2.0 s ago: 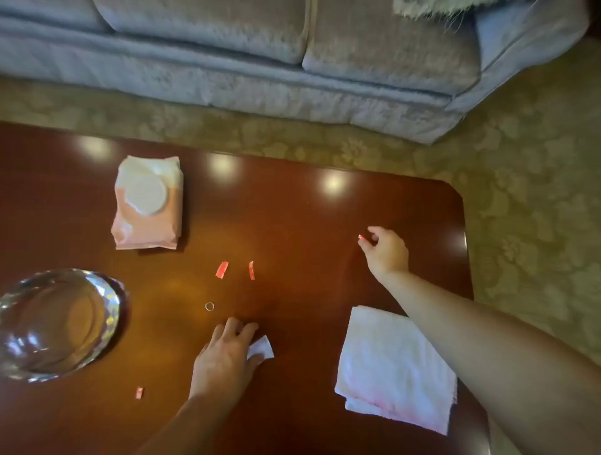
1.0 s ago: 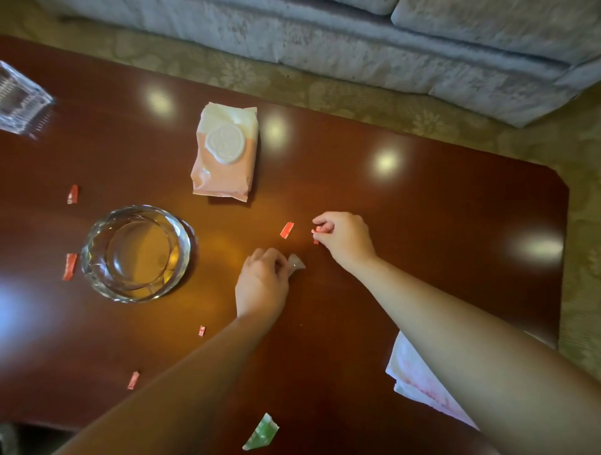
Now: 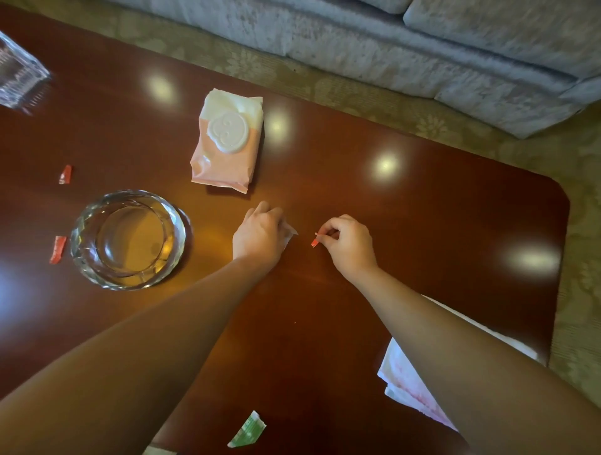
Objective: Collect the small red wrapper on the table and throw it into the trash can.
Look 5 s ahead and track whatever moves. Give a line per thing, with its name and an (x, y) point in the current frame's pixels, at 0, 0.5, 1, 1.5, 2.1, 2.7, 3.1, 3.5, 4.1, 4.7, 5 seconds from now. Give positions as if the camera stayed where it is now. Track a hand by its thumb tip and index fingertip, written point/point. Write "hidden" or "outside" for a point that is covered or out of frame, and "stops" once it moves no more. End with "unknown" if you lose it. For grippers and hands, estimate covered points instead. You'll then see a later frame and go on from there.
clear plastic wrapper: (288, 232) (266, 272) (273, 264) (188, 318) (132, 393) (133, 388) (162, 374) (191, 360) (200, 327) (165, 329) (41, 286)
green wrapper: (248, 431) (248, 431) (248, 431) (248, 431) (248, 431) (225, 431) (227, 433) (228, 432) (265, 355) (223, 281) (89, 214)
thin red wrapper strip: (316, 242) (299, 254) (300, 257) (264, 362) (254, 444) outside (229, 449) (233, 443) (268, 369) (220, 297) (85, 226)
small red wrapper: (119, 369) (119, 369) (119, 369) hidden hidden (134, 376) (140, 376) (195, 346) hidden hidden hidden
left hand: (285, 222)/(284, 221) (262, 260)/(262, 245) (268, 259)/(271, 254) (182, 310)/(184, 309) (125, 381)/(128, 380) (123, 387)/(126, 387) (127, 385)/(136, 383) (178, 349)/(188, 355) (194, 320)/(194, 314) (155, 330)/(166, 324) (22, 281)/(35, 278)
right hand: (320, 233)/(320, 235) (305, 248)/(304, 249) (306, 249)/(305, 250) (267, 354)/(266, 355) (255, 435)/(239, 404) (228, 447)/(209, 419) (229, 435)/(212, 407) (230, 425)/(226, 423) (274, 365)/(270, 358) (229, 292)/(225, 288) (95, 215)/(91, 216)

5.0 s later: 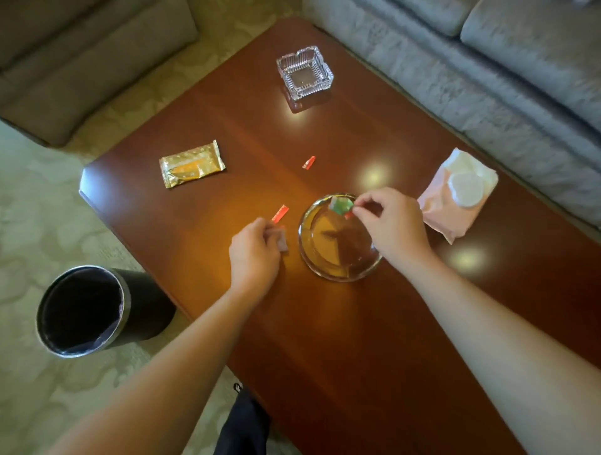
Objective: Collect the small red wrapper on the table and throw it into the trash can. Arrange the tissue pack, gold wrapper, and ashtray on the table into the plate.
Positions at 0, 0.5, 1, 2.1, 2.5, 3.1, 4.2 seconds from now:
green wrapper: (341, 205) (302, 170) (300, 174) (88, 237) (28, 268) hidden hidden
thin red wrapper strip: (348, 215) (308, 171) hidden hidden hidden hidden hidden
left hand: (272, 230)/(278, 233) (282, 210)/(284, 204) (277, 204)/(277, 202) (66, 241)/(77, 247) (18, 278)/(14, 278) (54, 310)/(53, 312) (322, 239)/(301, 236)
right hand: (357, 210)/(355, 209) (311, 162)/(310, 165) (304, 161)/(305, 164) (83, 238)/(77, 235) (22, 267)/(11, 265) (90, 299)/(86, 302) (460, 286)/(465, 286)

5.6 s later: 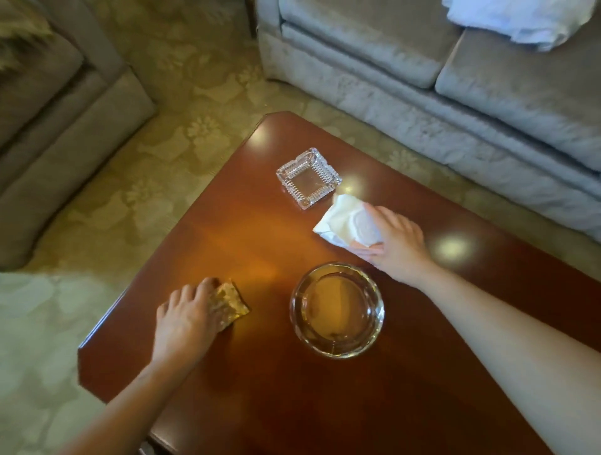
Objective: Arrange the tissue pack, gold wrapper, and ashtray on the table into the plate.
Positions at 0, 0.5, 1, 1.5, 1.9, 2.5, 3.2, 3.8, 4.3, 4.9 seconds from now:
pink and white tissue pack: (355, 230) (420, 252) (427, 260) stops
gold wrapper packet: (224, 306) (245, 322) (357, 262) (469, 259) (452, 251) stops
square glass ashtray: (309, 177) (309, 177) (309, 177) (309, 177) (309, 177) (307, 178) (287, 265) (290, 276) (293, 260) (303, 181)
round glass plate: (337, 310) (337, 310) (337, 310) (337, 310) (336, 310) (288, 281) (286, 277) (287, 277) (290, 261) (300, 187)
left hand: (220, 315)/(211, 285) (242, 318)/(226, 300) (341, 260)/(338, 256) (329, 291)/(310, 266) (311, 299)/(301, 282) (259, 267)/(252, 258) (233, 265)/(242, 276) (251, 268)/(242, 263) (253, 246)/(250, 249) (271, 163)/(281, 171)
right hand: (357, 253)/(368, 206) (422, 269)/(438, 225) (421, 257)/(418, 243) (452, 253)/(451, 244) (404, 212)/(406, 200) (334, 181)/(336, 184) (320, 251)/(321, 258) (310, 253)/(328, 264) (333, 266)/(316, 268) (335, 192)/(321, 188)

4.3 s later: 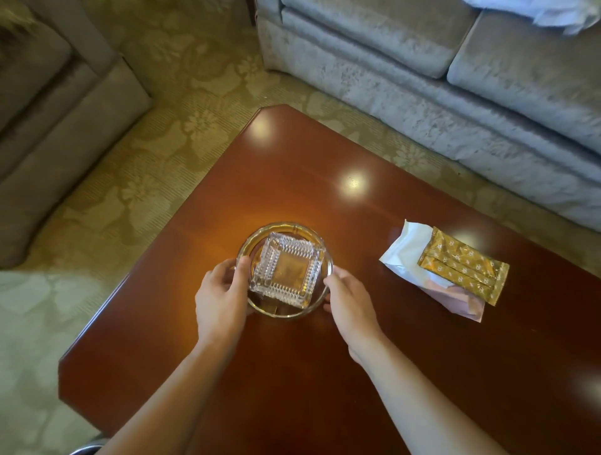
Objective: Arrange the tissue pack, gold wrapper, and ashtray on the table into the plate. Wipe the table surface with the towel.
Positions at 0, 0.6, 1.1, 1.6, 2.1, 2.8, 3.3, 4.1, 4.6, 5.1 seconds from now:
pink and white tissue pack: (434, 272) (434, 272) (434, 272) (437, 261) (414, 235) (520, 306) hidden hidden hidden hidden
gold wrapper packet: (464, 265) (464, 265) (464, 265) (461, 242) (434, 215) (538, 288) hidden hidden hidden hidden
square glass ashtray: (286, 269) (300, 182) (301, 183) (301, 183) (301, 183) hidden hidden hidden hidden hidden
round glass plate: (284, 270) (295, 188) (298, 189) (298, 189) (298, 189) hidden hidden hidden hidden hidden
left hand: (241, 255)/(240, 257) (262, 163)/(274, 171) (396, 266)/(383, 253) (415, 236)/(393, 223) (397, 217)/(357, 203) outside outside outside outside outside
right hand: (330, 278)/(311, 280) (333, 195)/(319, 190) (521, 288)/(528, 284) (468, 266)/(456, 259) (434, 231)/(425, 226) outside outside outside outside outside

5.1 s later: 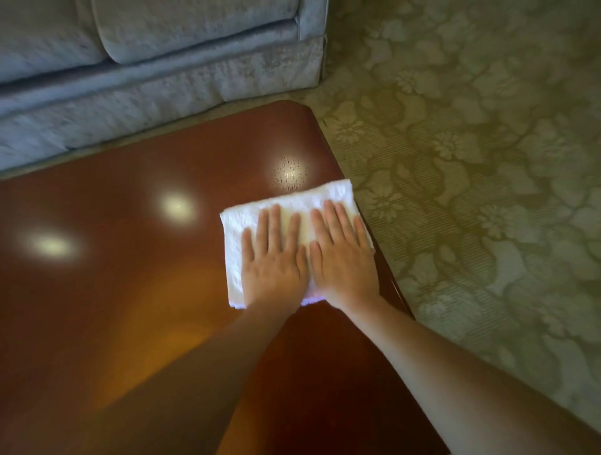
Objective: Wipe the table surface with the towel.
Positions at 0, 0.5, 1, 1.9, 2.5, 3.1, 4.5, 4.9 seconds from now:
folded white towel: (294, 246) outside (350, 297) outside (388, 421) outside (103, 249) (210, 405)
left hand: (299, 246)/(289, 216) outside/(327, 420) (363, 290)/(348, 255) outside/(429, 423) (376, 403)/(374, 359) outside/(57, 449) (94, 244)/(92, 214) (216, 407)/(202, 362)
right hand: (316, 243)/(321, 212) outside/(363, 412) (381, 285)/(378, 250) outside/(460, 415) (400, 395)/(412, 353) outside/(95, 431) (117, 242)/(125, 208) (229, 388)/(243, 348)

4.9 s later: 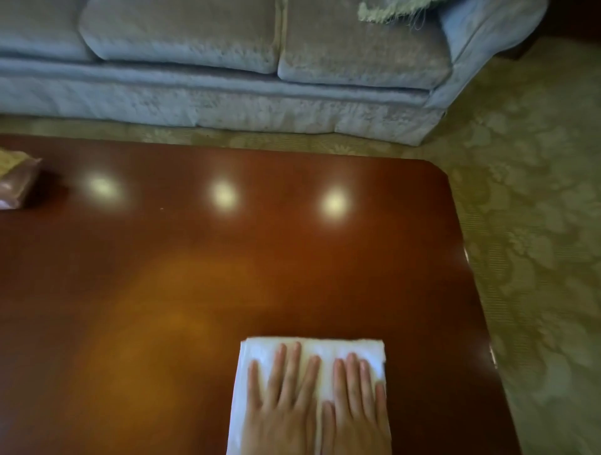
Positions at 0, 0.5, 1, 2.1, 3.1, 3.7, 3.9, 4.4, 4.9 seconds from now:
folded white towel: (310, 402) (324, 272) (242, 203) (154, 227) outside (144, 299) (142, 271) (118, 449) outside
left hand: (313, 406)/(306, 360) (325, 260)/(326, 233) (226, 186)/(235, 161) (143, 210)/(148, 188) outside/(138, 428) (132, 290)/(136, 258) (131, 266)/(135, 237) outside/(95, 421) outside
right hand: (332, 393)/(342, 361) (345, 264)/(353, 238) (245, 190)/(259, 167) (163, 214)/(175, 189) outside/(187, 432) (154, 293)/(165, 259) (151, 269)/(165, 237) (129, 444)/(132, 394) outside

